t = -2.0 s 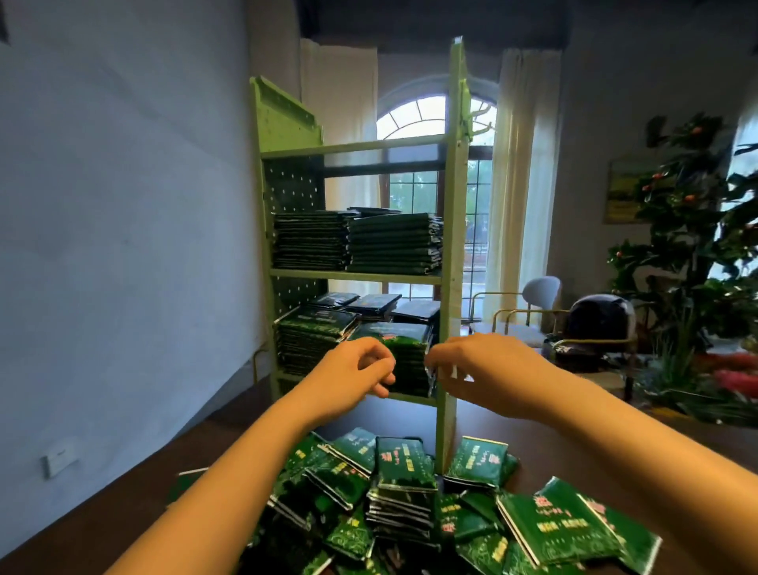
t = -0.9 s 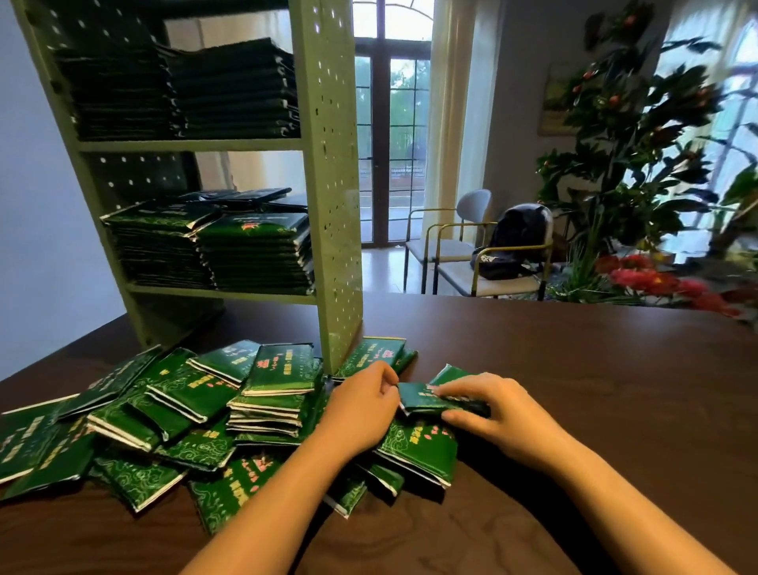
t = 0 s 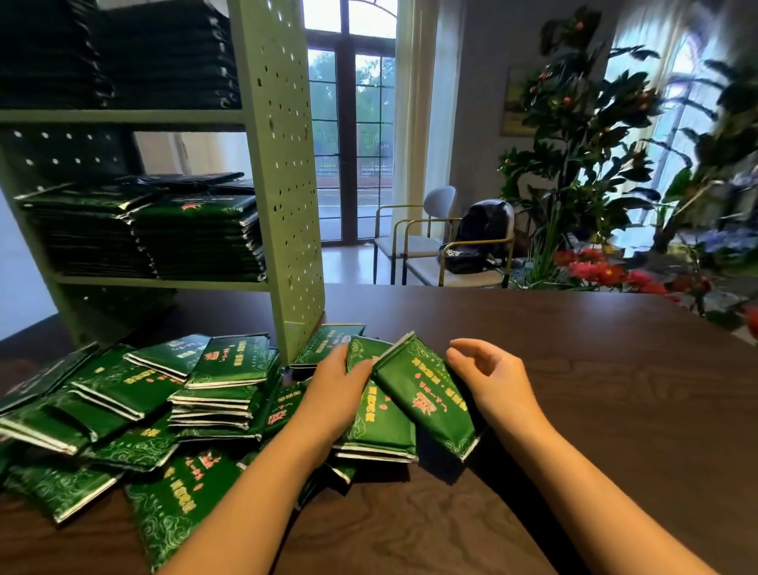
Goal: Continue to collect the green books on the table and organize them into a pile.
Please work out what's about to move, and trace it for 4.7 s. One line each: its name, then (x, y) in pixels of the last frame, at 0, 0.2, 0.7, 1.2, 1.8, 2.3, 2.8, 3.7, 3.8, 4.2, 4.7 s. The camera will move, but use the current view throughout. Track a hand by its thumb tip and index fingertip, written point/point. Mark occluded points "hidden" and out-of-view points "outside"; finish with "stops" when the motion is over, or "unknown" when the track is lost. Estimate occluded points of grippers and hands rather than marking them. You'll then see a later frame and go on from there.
stack of green booklets: (377, 409) (376, 406) (337, 340) (386, 342) (419, 383) (356, 366) (362, 375) (342, 359) (333, 357) (312, 351) (370, 385)
small bunch of green booklets: (426, 394) (417, 389) (436, 355) (449, 336) (426, 360) hidden hidden hidden hidden hidden hidden
green booklet with gold lettering: hidden hidden hidden hidden hidden (436, 383) (463, 330) (341, 352) (333, 350) (313, 344) (371, 379)
green booklet with gold lettering: hidden hidden hidden hidden hidden (390, 410) (390, 410) (390, 410) (390, 410) (373, 397) (421, 335)
left hand: (368, 350)/(349, 330) (359, 351)/(359, 346) (333, 341)/(336, 330) (345, 328)/(396, 327) (406, 356)/(427, 356) (354, 350)/(365, 348) (355, 361)/(372, 363) (336, 337)/(355, 346) (327, 336)/(346, 343) (305, 330)/(324, 333) (363, 366)/(375, 372)
right hand: (442, 352)/(442, 345) (424, 364)/(424, 346) (436, 352)/(424, 340) (446, 339)/(445, 327) (433, 350)/(435, 330) (454, 385)/(464, 361) (489, 328)/(506, 296) (437, 361)/(417, 357) (418, 371)/(403, 362) (388, 409)/(373, 393) (446, 342)/(432, 325)

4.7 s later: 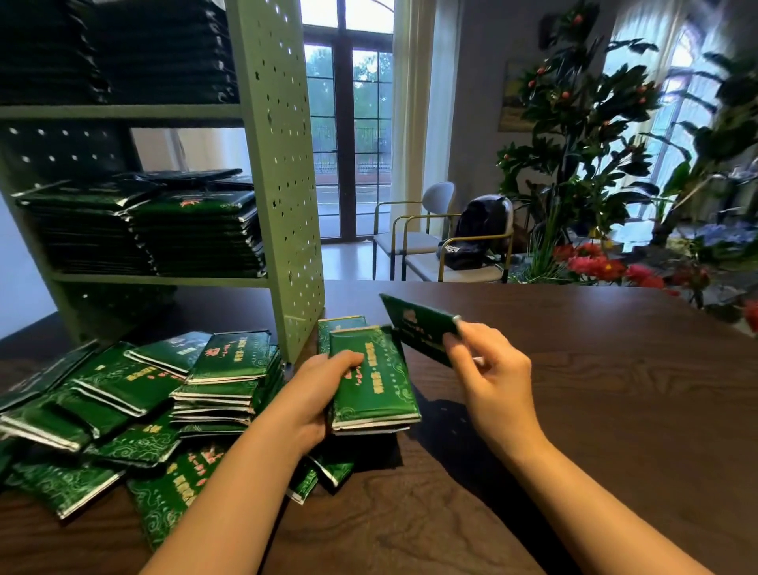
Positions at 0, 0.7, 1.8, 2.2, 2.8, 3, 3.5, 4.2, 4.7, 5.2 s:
stack of green booklets: (372, 379) (337, 346) (276, 319) (348, 354) (401, 431) (399, 428) (397, 434) (310, 334) (306, 329) (367, 375)
green booklet with gold lettering: (423, 328) (328, 339) (256, 311) (341, 347) hidden hidden hidden hidden hidden hidden
pair of green booklets: (340, 328) hidden (381, 336) (437, 327) (422, 417) (423, 404) (402, 425) (305, 321) (300, 317) hidden
green booklet with gold lettering: (336, 467) (336, 467) (336, 467) (336, 467) hidden hidden hidden (336, 451) (411, 402) (403, 354)
left hand: (364, 361)/(376, 366) (331, 320)/(319, 318) (264, 298)/(245, 297) (347, 325)/(331, 319) (406, 361)/(412, 375) (402, 374)/(410, 376) (414, 416)/(415, 377) (308, 310)/(327, 311) (307, 305)/(322, 307) (375, 353)/(371, 345)
right hand: (447, 335)/(433, 319) (378, 328)/(355, 319) (388, 344)/(392, 331) (455, 321)/(456, 303) (424, 387)/(422, 319) (426, 362)/(428, 290) (402, 364)/(401, 293) (355, 445)/(347, 376) (416, 389)/(431, 380) (412, 339)/(417, 307)

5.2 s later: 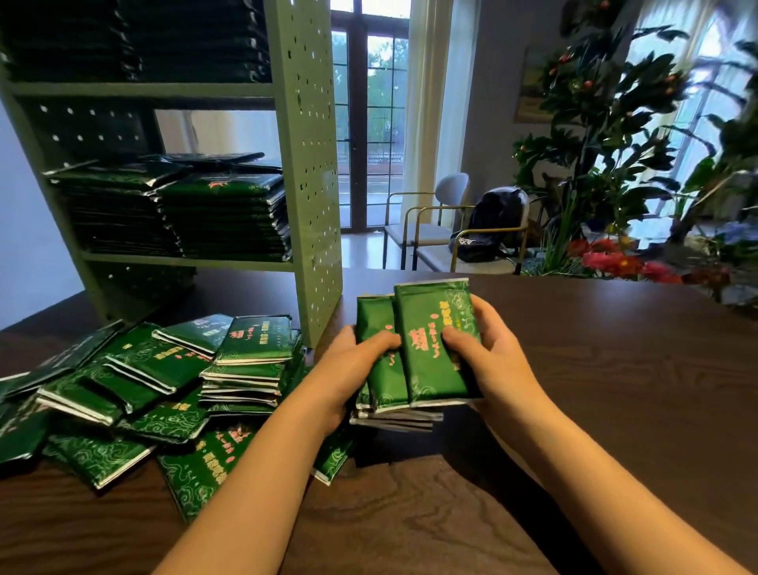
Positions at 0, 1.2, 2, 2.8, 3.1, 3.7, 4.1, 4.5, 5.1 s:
stack of green booklets: (391, 362) (323, 307) (331, 313) (367, 340) (389, 357) (358, 331) (350, 324) (383, 350) (431, 374)
green booklet with gold lettering: (436, 340) (320, 293) (327, 300) (365, 328) hidden hidden hidden hidden hidden
green booklet with gold lettering: hidden hidden (405, 389) (449, 314) (412, 339) (356, 321) (348, 309) (384, 341) hidden
green booklet with gold lettering: (334, 453) (334, 453) (334, 453) (334, 453) (334, 453) (427, 436) (441, 405) (481, 352) (457, 379)
left hand: (399, 340)/(394, 332) (318, 274)/(331, 286) (326, 280)/(351, 290) (377, 311)/(371, 318) (377, 291)/(366, 310) (359, 300)/(349, 304) (353, 292)/(337, 306) (396, 330)/(388, 317) (451, 371)/(417, 323)
right hand: (439, 327)/(444, 295) (350, 424)/(332, 376) (416, 394)/(428, 350) (453, 334)/(460, 279) (414, 351)/(433, 281) (453, 439)/(439, 391) (463, 386)/(452, 347) (484, 311)/(488, 283) (443, 323)/(462, 265)

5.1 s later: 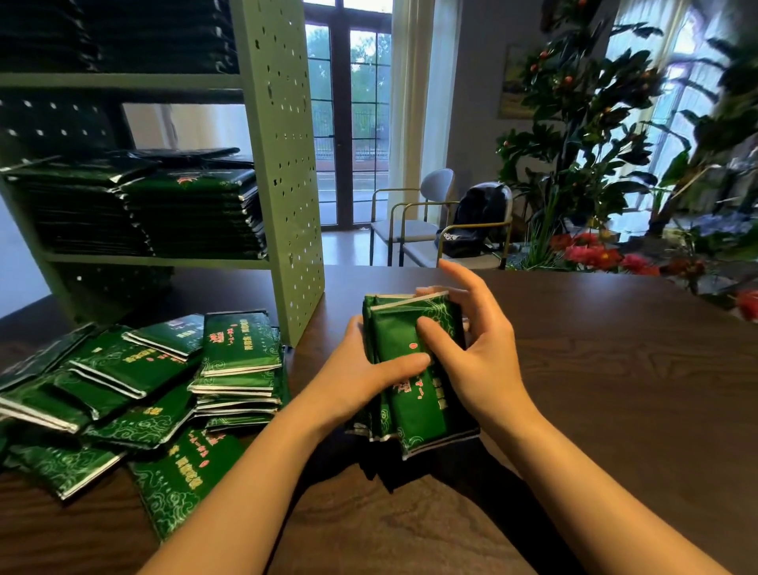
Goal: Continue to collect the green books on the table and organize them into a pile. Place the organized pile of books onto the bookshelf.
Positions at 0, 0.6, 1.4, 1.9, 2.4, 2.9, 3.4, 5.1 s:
stack of green booklets: (409, 370) (400, 355) (409, 362) (410, 361) (354, 309) (106, 115) outside hidden
left hand: (428, 366)/(396, 318) (410, 376)/(377, 287) (427, 373)/(400, 322) (434, 379)/(403, 325) (368, 276)/(379, 283) (146, 49)/(175, 91) outside unknown
right hand: (420, 318)/(438, 259) (410, 348)/(417, 286) (440, 314)/(421, 301) (439, 311)/(418, 309) (365, 310)/(370, 244) (122, 112)/(155, 119) outside unknown

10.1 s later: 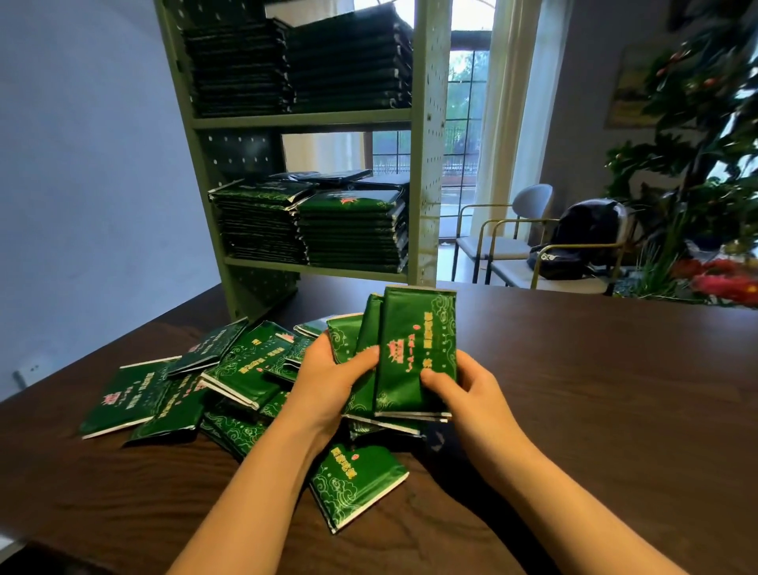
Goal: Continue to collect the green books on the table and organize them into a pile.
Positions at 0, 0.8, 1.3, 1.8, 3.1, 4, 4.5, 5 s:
second stack of green booklets: (397, 358) (394, 348) (439, 349) (424, 355) (324, 330) (370, 355) (386, 361) (409, 373)
small bunch of green booklets: (385, 429) (385, 429) (385, 429) (385, 429) (422, 354) (427, 349) (430, 392) (436, 377)
left hand: (380, 350)/(377, 335) (328, 320)/(310, 297) (376, 329)/(411, 355) (380, 348)/(404, 340) (315, 316)/(326, 314) (393, 338)/(374, 327) (412, 367)/(394, 333) (380, 339)/(386, 327)
right hand: (419, 373)/(412, 358) (426, 363)/(412, 350) (470, 344)/(463, 335) (444, 351)/(439, 325) (458, 342)/(441, 355) (463, 347)/(441, 352) (434, 393)/(434, 326) (432, 377)/(421, 355)

